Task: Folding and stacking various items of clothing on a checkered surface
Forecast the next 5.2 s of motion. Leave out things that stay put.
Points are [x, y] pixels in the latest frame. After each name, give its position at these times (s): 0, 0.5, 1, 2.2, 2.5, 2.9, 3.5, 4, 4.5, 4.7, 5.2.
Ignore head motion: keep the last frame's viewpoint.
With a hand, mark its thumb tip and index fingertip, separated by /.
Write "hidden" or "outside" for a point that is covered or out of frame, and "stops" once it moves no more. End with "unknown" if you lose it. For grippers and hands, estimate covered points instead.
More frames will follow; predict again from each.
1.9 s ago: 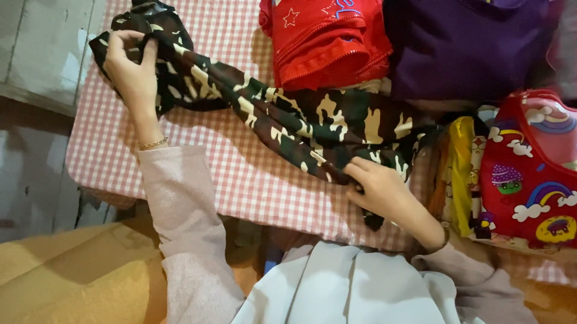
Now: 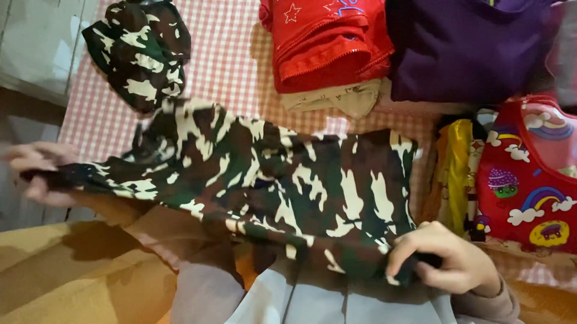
camouflage garment with gathered waist: [261, 184] [277, 173] [265, 166] [271, 170] [259, 160] [245, 160] [237, 154] [239, 152] [254, 119] [261, 123] [271, 141]
right hand: [421, 268]/[392, 268] [384, 165]/[392, 146] [379, 178]/[393, 161] [381, 203]/[383, 184] [373, 232]/[372, 216] [367, 251]/[367, 237] [354, 203]/[357, 197] [357, 195]/[357, 178] [426, 177]/[433, 172] [407, 200]/[409, 195] [362, 206]/[370, 191]

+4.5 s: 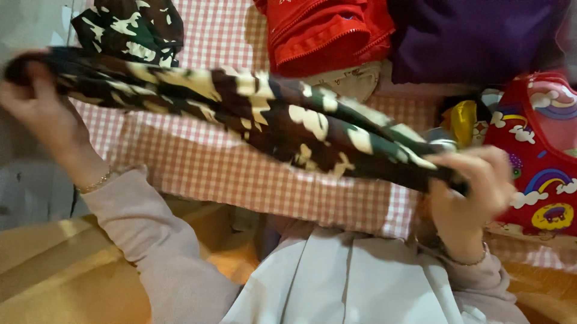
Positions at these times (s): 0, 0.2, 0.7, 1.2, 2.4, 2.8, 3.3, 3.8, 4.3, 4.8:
camouflage garment with gathered waist: [248, 108] [256, 112] [267, 131] [278, 132] [269, 165] [279, 135] [273, 147] [274, 148] [273, 143] [275, 135]
left hand: [58, 59]/[61, 58] [49, 70]/[48, 61] [117, 94]/[122, 84] [123, 92]/[128, 87] [40, 81]/[46, 76] [103, 100]/[109, 93] [122, 135]/[135, 130] [245, 179]/[247, 157] [300, 186]/[300, 168] [233, 158]/[223, 147]
right hand: [426, 163]/[433, 158] [407, 187]/[409, 182] [361, 195]/[369, 179] [398, 136]/[417, 130] [455, 176]/[469, 144] [397, 239]/[393, 218] [382, 234]/[376, 218] [382, 232]/[375, 214] [395, 172]/[408, 162] [398, 182]/[393, 182]

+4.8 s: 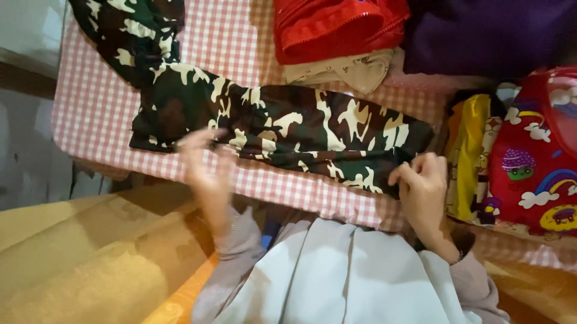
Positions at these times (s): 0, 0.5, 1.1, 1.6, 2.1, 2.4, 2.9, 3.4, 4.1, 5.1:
camouflage garment with gathered waist: [275, 126] [278, 132] [323, 137] [324, 138] [283, 130] [325, 136] [334, 137] [333, 139] [326, 175] [326, 175]
camouflage top with black ties: [129, 34] [129, 34] [129, 34] [129, 34] [129, 34] [129, 34] [129, 34] [129, 34] [129, 34] [288, 37]
left hand: [232, 149]/[221, 138] [162, 129]/[132, 133] [281, 169]/[272, 144] [234, 138]/[225, 129] [182, 112]/[174, 109] [268, 138]/[268, 129] [363, 173]/[367, 161] [298, 185]/[312, 144] [230, 103]/[220, 76] [226, 90]/[213, 50]
right hand: [401, 175]/[395, 176] [379, 177]/[379, 174] [374, 176]/[375, 173] [375, 176]/[376, 173] [363, 182]/[358, 172] [361, 182]/[354, 171] [363, 185]/[365, 169] [365, 184]/[368, 175] [363, 187]/[366, 172] [344, 165]/[327, 124]

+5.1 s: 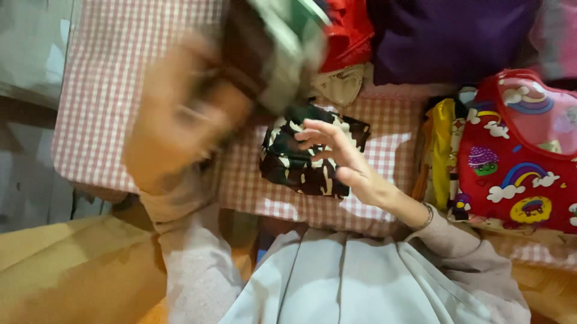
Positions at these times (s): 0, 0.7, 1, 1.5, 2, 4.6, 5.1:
camouflage top with black ties: [269, 50] [329, 96] [327, 103] [345, 98] [368, 107] [242, 132] [271, 116]
left hand: [213, 100]/[199, 65] [260, 41]/[264, 28] outside/[189, 9] outside [321, 105]/[358, 66] unknown
right hand: [329, 166]/[312, 129] [378, 162]/[376, 151] [428, 146]/[450, 133] [485, 104]/[451, 83] [390, 133]/[395, 103] [410, 216]/[420, 194] [437, 229]/[420, 202]

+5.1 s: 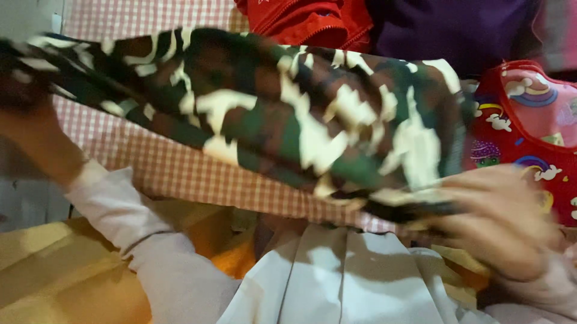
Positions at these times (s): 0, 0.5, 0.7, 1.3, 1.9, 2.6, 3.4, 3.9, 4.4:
camouflage top with black ties: [270, 117] [262, 139] [253, 142] [258, 137] [261, 134] [261, 133] [259, 129] [315, 136] [311, 138]
right hand: [437, 228]/[420, 201] [365, 219]/[346, 197] [370, 216]/[358, 202] [376, 166]/[371, 164] [370, 171]/[374, 163] [366, 167]/[374, 159] [365, 167]/[374, 159] [368, 166]/[377, 158] [367, 169]/[378, 155]

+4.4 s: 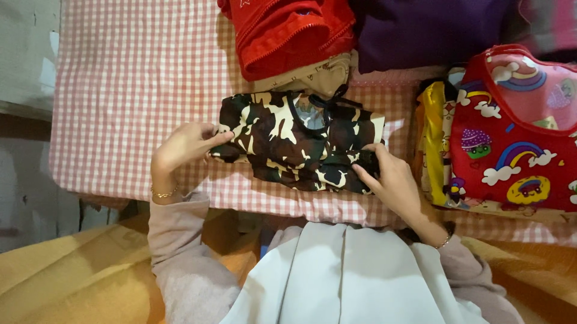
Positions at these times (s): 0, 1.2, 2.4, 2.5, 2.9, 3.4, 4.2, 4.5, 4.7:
camouflage top with black ties: [299, 137] [301, 130] [257, 126] [262, 121] [309, 136] [303, 139] [296, 100] [334, 128] [327, 136]
left hand: [225, 132]/[207, 146] [324, 176]/[325, 131] [237, 139]/[227, 134] [250, 147]/[245, 151] [292, 155]/[326, 138] [274, 117]/[249, 118] [258, 107]/[261, 94] [292, 130]/[301, 108] [302, 132]/[293, 95]
right hand: [356, 164]/[367, 149] [340, 162]/[351, 123] [325, 181]/[318, 160] [325, 181]/[318, 159] [330, 177]/[325, 155] [334, 172]/[331, 162] [372, 151]/[379, 136] [375, 177]/[368, 161] [403, 135]/[361, 133]

